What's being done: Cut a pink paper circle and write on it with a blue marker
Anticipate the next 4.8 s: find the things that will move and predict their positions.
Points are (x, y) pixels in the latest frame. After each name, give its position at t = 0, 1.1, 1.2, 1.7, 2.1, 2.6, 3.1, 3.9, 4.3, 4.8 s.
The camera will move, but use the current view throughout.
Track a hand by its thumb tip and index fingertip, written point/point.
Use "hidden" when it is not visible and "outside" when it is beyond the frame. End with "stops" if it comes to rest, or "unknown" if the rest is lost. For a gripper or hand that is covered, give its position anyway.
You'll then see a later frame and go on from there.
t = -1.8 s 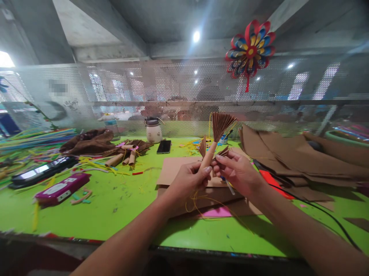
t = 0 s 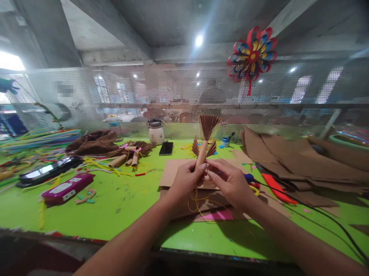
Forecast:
brown paper tube craft with pleated fans: (203, 152) (204, 153) (204, 151) (204, 148) (205, 148) (210, 152) (211, 154) (193, 148) (191, 149) (189, 149)
blue hot glue gun: (248, 179) (248, 179) (248, 179) (248, 179) (248, 179) (248, 179) (248, 179) (225, 173) (225, 173) (231, 155)
left hand: (210, 164)/(208, 171) (210, 165)/(207, 170) (210, 165)/(207, 170) (205, 161)/(205, 171) (207, 162)/(206, 169) (212, 164)/(210, 170) (213, 166)/(211, 171) (197, 155)/(194, 158) (197, 158)/(194, 161) (194, 158)/(195, 162)
right hand: (207, 172)/(201, 165) (206, 174)/(201, 164) (206, 173)/(201, 163) (216, 159)/(214, 158) (218, 156)/(215, 155) (223, 159)/(215, 149) (219, 160)/(215, 154) (232, 176)/(228, 176) (231, 180)/(229, 177) (229, 167)/(223, 166)

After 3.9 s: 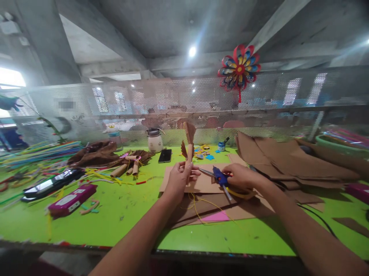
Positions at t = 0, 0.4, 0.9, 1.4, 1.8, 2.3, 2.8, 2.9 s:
blue hot glue gun: (220, 177) (220, 176) (224, 160) (215, 163) (215, 163) (215, 163) (220, 165) (219, 166)
left hand: (194, 161)/(191, 164) (194, 164)/(191, 167) (191, 165)/(193, 168) (198, 167)/(196, 173) (197, 168)/(198, 172) (196, 168)/(198, 171) (190, 165)/(196, 169) (190, 165)/(196, 170)
right hand: (227, 179)/(224, 179) (227, 183)/(225, 181) (224, 171)/(218, 171) (212, 170)/(213, 180) (212, 169)/(215, 180) (211, 170)/(217, 179) (215, 170)/(218, 169) (216, 173)/(219, 171)

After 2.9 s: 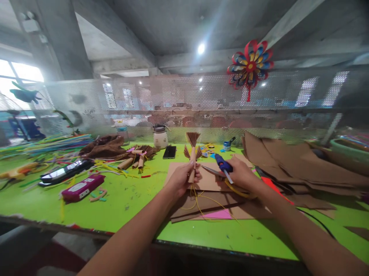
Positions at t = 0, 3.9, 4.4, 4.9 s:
brown paper tube craft with pleated fans: (193, 158) (146, 196) stops
blue hot glue gun: (224, 165) (228, 175) stops
left hand: (194, 161)/(200, 167) (147, 169)/(145, 166) unknown
right hand: (220, 171)/(223, 170) (226, 215)/(229, 225) (235, 237)/(232, 247) (230, 235)/(229, 242)

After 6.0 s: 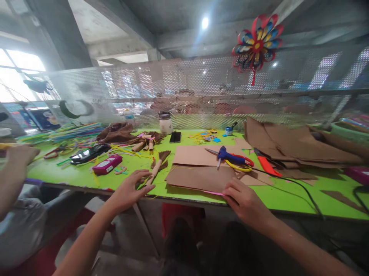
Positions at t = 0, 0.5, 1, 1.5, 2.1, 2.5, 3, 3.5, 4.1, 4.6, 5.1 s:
pink paper sheet: (213, 192) (213, 192) (213, 192) (213, 192) (213, 192) (213, 192) (213, 192) (213, 192) (205, 182) (208, 190) (262, 252)
stack of brown paper sheets: (199, 178) (199, 178) (199, 178) (199, 178) (199, 178) (208, 174) (208, 176) (208, 165) (208, 161) (205, 166) (174, 174)
left hand: (153, 185)/(153, 175) (169, 184)/(169, 184) (194, 192)/(188, 209) (209, 183)/(206, 187) (208, 185)/(211, 187) (210, 186)/(214, 190) (214, 191)/(215, 193) (194, 166)/(198, 169) (195, 160)/(198, 163) (195, 168)/(200, 171) (176, 181)/(180, 185)
right hand: (224, 194)/(224, 201) (226, 192)/(225, 198) (226, 192)/(227, 198) (229, 187)/(227, 191) (237, 187)/(231, 187) (237, 182)/(236, 185) (230, 171)/(230, 173) (236, 178)/(235, 175) (226, 198)/(220, 194) (237, 202)/(225, 200) (343, 268)/(316, 246)

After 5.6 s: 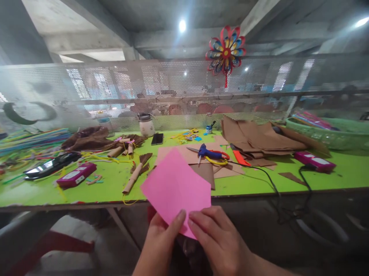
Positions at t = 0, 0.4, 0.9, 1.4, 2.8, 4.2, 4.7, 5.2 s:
pink paper sheet: (176, 190) (185, 191) (195, 191) (191, 194) hidden (138, 165) (144, 169) (159, 157)
stack of brown paper sheets: (203, 173) (203, 173) (203, 173) (203, 173) (203, 173) (182, 159) (186, 160) (180, 175)
left hand: (180, 208)/(182, 198) (176, 194)/(179, 188) (188, 193)/(190, 189) (183, 192)/(185, 189) unknown
right hand: (202, 241)/(188, 225) (219, 209)/(211, 204) (219, 186)/(221, 172) (216, 192)/(213, 185) (212, 174)/(209, 177) (204, 156)/(203, 159) (206, 156)/(205, 159) (206, 179)/(207, 182)

